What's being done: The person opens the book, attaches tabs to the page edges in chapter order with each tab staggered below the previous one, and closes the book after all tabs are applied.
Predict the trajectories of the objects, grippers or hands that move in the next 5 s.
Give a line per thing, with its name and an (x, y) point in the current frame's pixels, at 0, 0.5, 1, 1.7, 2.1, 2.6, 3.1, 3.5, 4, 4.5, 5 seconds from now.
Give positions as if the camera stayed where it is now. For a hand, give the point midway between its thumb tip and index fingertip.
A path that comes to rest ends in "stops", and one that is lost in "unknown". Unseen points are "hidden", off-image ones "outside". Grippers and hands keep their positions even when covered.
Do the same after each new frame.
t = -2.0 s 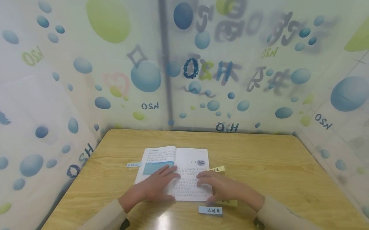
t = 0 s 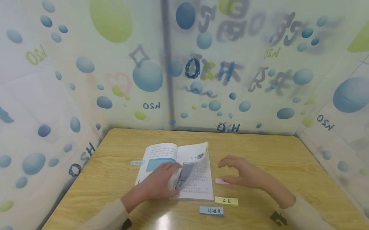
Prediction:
left hand: (177, 178) (167, 162) (157, 159) (170, 173) (178, 180) (174, 178) (176, 180) (181, 187) (181, 185) (177, 182) (173, 175)
right hand: (217, 175) (211, 184) (206, 188) (199, 194) (197, 193) (199, 192) (200, 193) (200, 193) (205, 185) (210, 180) (210, 182)

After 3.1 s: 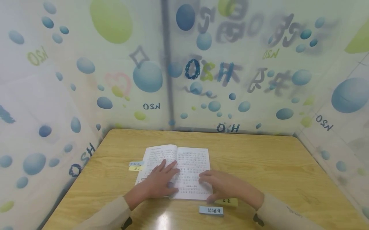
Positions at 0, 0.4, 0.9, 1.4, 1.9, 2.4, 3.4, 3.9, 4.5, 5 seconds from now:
left hand: (176, 180) (181, 187) (181, 185) (177, 182) (173, 175) (172, 165) (169, 163) (160, 157) (156, 159) (160, 166)
right hand: (200, 193) (200, 193) (205, 185) (209, 180) (209, 182) (208, 183) (209, 183) (209, 183) (207, 184) (205, 187)

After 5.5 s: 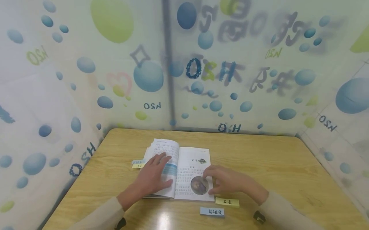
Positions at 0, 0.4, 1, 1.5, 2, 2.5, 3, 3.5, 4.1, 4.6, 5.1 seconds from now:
left hand: (168, 169) (175, 174) (174, 164) (174, 165) (176, 154) (176, 156) (176, 171) (175, 181) (176, 182) (178, 179) (179, 179)
right hand: (203, 188) (196, 189) (191, 192) (191, 193) (191, 193) (190, 193) (191, 192) (191, 193) (193, 193) (203, 190) (214, 184)

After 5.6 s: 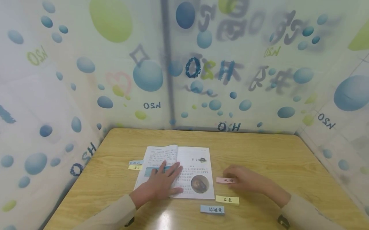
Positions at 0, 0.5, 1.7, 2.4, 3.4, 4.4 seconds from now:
pink sticky tab pad: (226, 180) (227, 179) (229, 178) (227, 171) (213, 169) (203, 171)
right hand: (222, 182) (225, 183) (226, 181) (224, 175) (210, 172) (202, 173)

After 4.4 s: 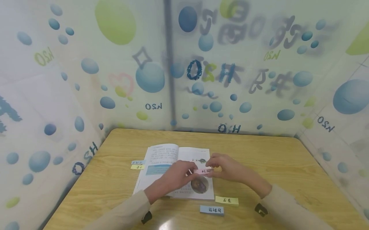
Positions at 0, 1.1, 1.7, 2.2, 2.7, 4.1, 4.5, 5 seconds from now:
pink sticky tab pad: (204, 171) (202, 173) (202, 174) (202, 174) (202, 174) (201, 174) (199, 172) (194, 181)
single pink sticky tab: hidden hidden (203, 172) (203, 171) (203, 169) (202, 167) (206, 155) (217, 155)
left hand: (196, 174) (196, 176) (196, 178) (195, 178) (195, 177) (195, 176) (191, 174) (186, 181)
right hand: (202, 173) (204, 173) (203, 172) (204, 171) (204, 169) (204, 167) (209, 157) (219, 157)

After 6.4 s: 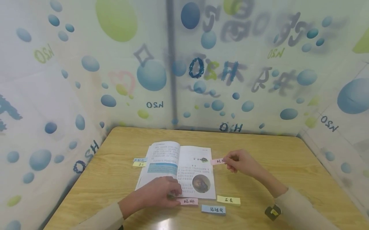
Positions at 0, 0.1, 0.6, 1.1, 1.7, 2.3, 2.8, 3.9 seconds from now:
single pink sticky tab: (219, 162) (219, 162) (218, 162) (217, 162) (216, 163) (212, 165) (216, 169) (217, 174)
left hand: (177, 201) (177, 200) (178, 195) (180, 188) (182, 187) (182, 187) (182, 187) (195, 179)
right hand: (221, 163) (221, 163) (220, 163) (220, 164) (218, 164) (214, 166) (218, 170) (220, 175)

